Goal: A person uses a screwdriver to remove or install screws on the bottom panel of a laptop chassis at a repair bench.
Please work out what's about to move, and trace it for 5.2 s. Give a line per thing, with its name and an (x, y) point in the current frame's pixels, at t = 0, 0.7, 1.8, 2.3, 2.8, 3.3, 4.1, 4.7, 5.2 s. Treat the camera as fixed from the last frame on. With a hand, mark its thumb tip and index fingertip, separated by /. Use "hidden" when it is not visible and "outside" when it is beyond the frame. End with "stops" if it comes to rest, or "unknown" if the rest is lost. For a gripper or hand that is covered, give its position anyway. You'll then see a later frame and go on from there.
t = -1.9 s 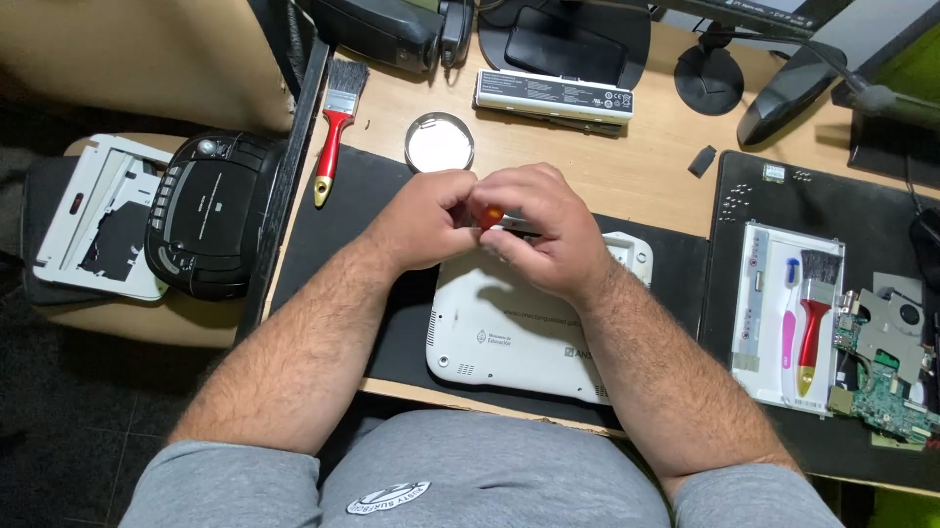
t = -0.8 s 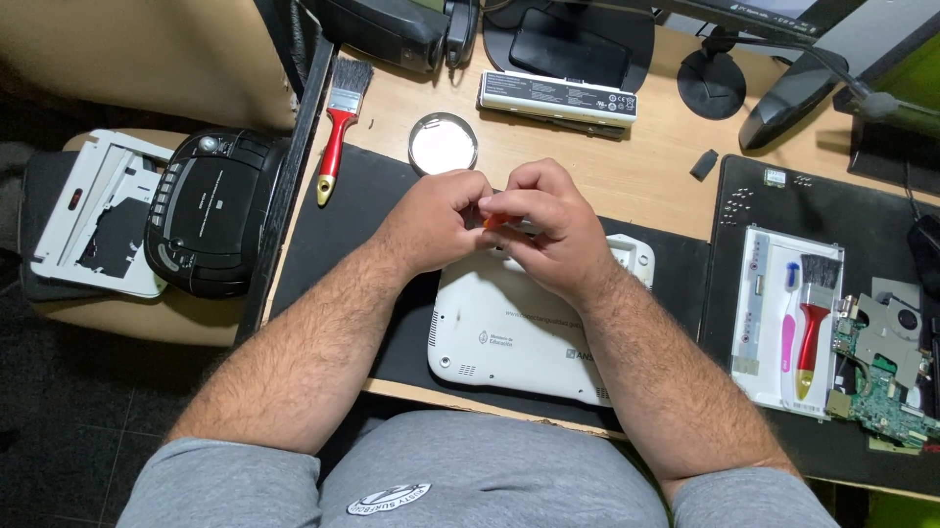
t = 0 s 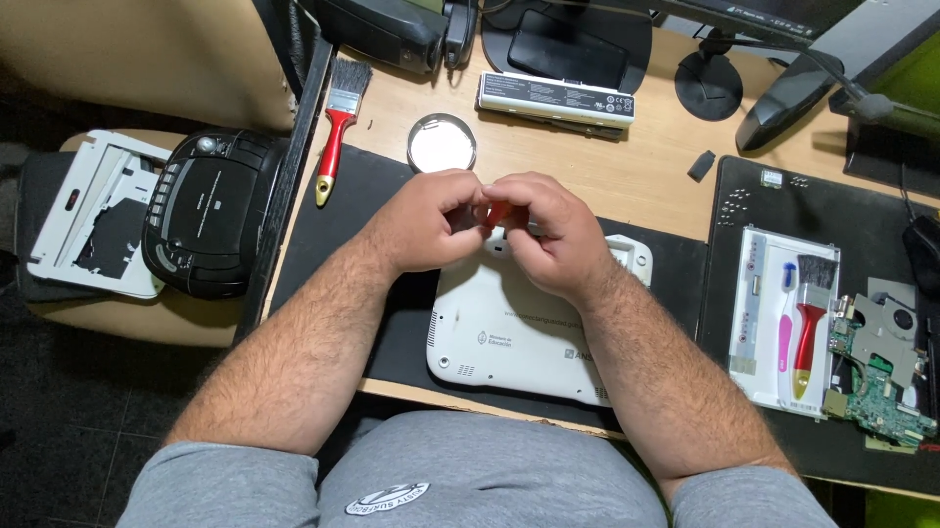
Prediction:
left hand: (490, 231)/(481, 222) (499, 234)/(485, 217) (466, 229)/(478, 219) (468, 230)/(480, 220) (469, 231)/(480, 222) (468, 231)/(478, 223) (487, 233)/(493, 224) (488, 235)/(483, 225) (480, 233)/(484, 228)
right hand: (504, 216)/(486, 191) (492, 221)/(484, 195) (496, 210)/(494, 184) (496, 211)/(491, 185) (494, 212)/(490, 187) (498, 211)/(491, 185) (498, 218)/(482, 194) (487, 229)/(476, 197) (504, 217)/(485, 187)

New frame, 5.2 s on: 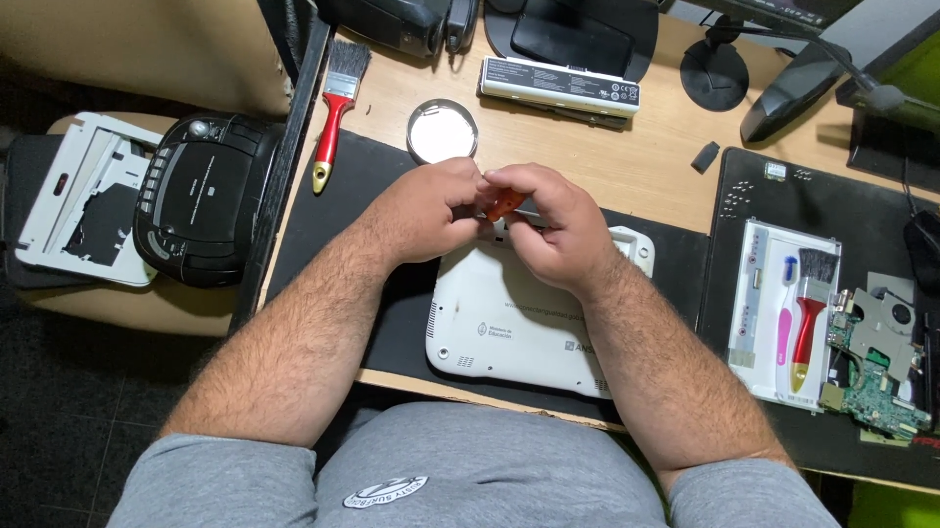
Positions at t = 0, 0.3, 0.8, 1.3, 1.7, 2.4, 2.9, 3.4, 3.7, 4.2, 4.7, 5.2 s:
left hand: (482, 223)/(485, 217) (492, 221)/(489, 207) (472, 209)/(483, 208) (473, 210)/(483, 209) (473, 209)/(484, 209) (487, 221)/(490, 216) (489, 225)/(486, 217) (491, 226)/(479, 216) stops
right hand: (507, 207)/(489, 175) (504, 204)/(494, 163) (503, 202)/(493, 170) (506, 202)/(495, 176) (506, 203)/(494, 182) (503, 209)/(491, 187) (496, 213)/(492, 193) (494, 212)/(485, 192) (489, 221)/(483, 190) (496, 210)/(495, 188) (493, 214)/(493, 193) (487, 219)/(492, 187)

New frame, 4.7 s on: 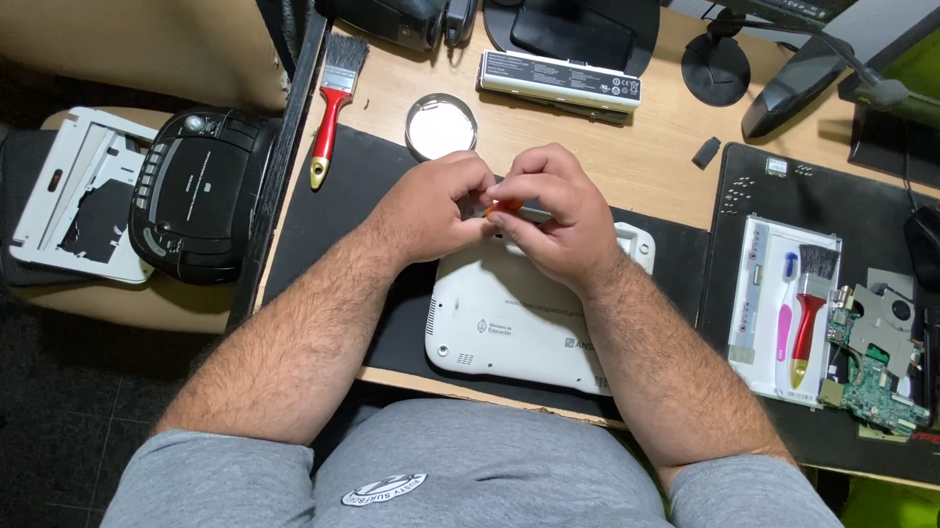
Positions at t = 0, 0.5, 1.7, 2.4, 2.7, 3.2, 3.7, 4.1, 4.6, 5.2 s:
red and orange screwdriver: (499, 207) (503, 204) (509, 192) (511, 194) (512, 192) (507, 196) stops
left hand: (501, 222)/(488, 205) (497, 222)/(485, 207) (470, 191)/(481, 190) stops
right hand: (492, 210)/(493, 189) (487, 215)/(491, 183) (497, 197)/(497, 165) (497, 199)/(495, 174) (498, 195)/(496, 172) (493, 203)/(490, 181) (497, 200)/(492, 183) (496, 202)/(493, 185) (501, 198)/(498, 182) (495, 203)/(492, 188)

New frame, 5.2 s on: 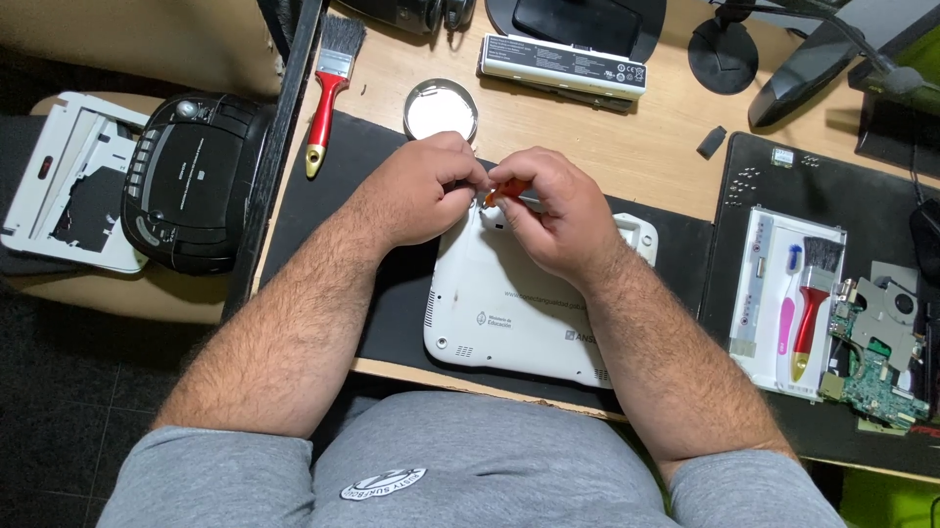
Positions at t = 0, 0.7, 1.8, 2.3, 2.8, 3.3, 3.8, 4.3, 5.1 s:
left hand: (472, 188)/(483, 192) (471, 188)/(482, 192) (486, 204)/(496, 201) (492, 206)/(497, 200) (493, 205)/(499, 201) (495, 211)/(488, 195) (504, 214)/(492, 195) (496, 206)/(495, 202) (503, 211)/(488, 197)
right hand: (496, 193)/(493, 177) (496, 194)/(492, 179) (514, 184)/(488, 159) (513, 190)/(494, 170) (501, 197)/(493, 174) (494, 200)/(490, 177) (496, 198)/(489, 176) (500, 197)/(491, 178) (497, 199)/(488, 184)

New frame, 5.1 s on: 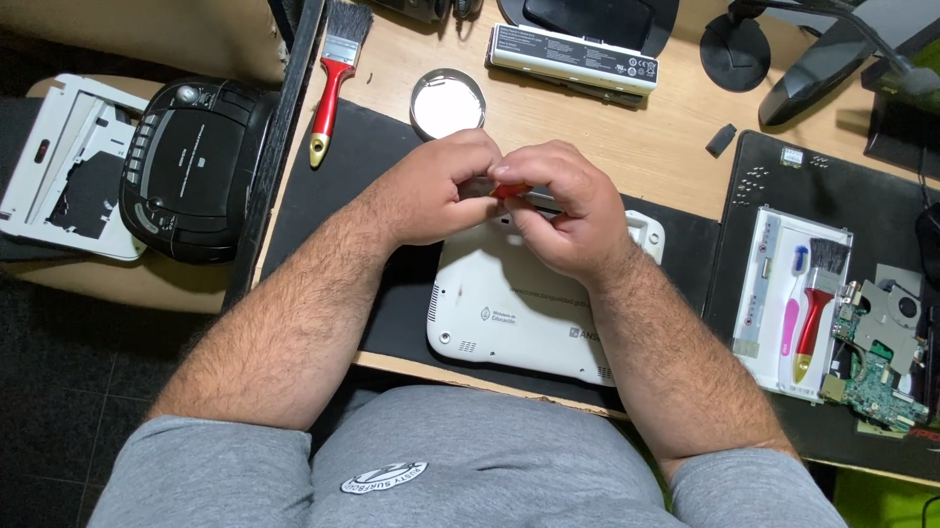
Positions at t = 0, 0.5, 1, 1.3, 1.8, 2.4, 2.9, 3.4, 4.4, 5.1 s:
red and orange screwdriver: (510, 189) (509, 193) (529, 178) (616, 180) (624, 212) (620, 213) (618, 214) (620, 219) (602, 222) (614, 228)
left hand: (510, 205)/(494, 191) (512, 210)/(490, 191) (488, 174)/(495, 172) (486, 197)/(486, 202) (492, 199)/(484, 207) (485, 202)/(480, 208) (497, 200)/(485, 200) (502, 200)/(487, 199) (598, 226)/(608, 216) (603, 235)/(632, 184)
right hand: (504, 193)/(496, 177) (498, 196)/(496, 181) (520, 181)/(523, 159) (613, 184)/(638, 147) (611, 211)/(627, 186) (609, 211)/(622, 187) (608, 210)/(620, 188) (602, 225)/(615, 195) (624, 218)/(604, 195) (619, 226)/(620, 214)

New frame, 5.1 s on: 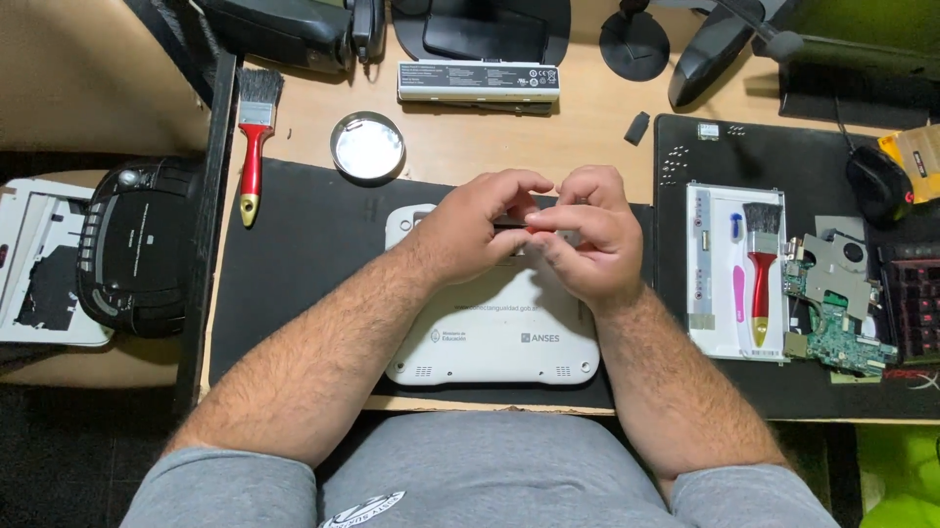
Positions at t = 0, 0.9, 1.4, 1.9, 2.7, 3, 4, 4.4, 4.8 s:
red and orange screwdriver: (536, 232) (533, 230) (532, 228) (534, 225) (537, 216) (552, 211) (616, 195) (596, 213) (594, 213)
left hand: (532, 240)/(547, 187) (538, 235)/(556, 177) (536, 238)/(557, 176) (541, 239)/(552, 175) (529, 235)/(549, 172) (503, 210)/(526, 187) (365, 147)/(355, 146) (459, 178)/(452, 172) (488, 210)/(473, 206)
right hand: (536, 229)/(534, 218) (536, 231)/(530, 212) (525, 236)/(531, 220) (517, 235)/(524, 212) (528, 225)/(531, 192) (545, 212)/(551, 183) (616, 185)/(629, 165) (585, 205)/(597, 198) (582, 206)/(591, 199)

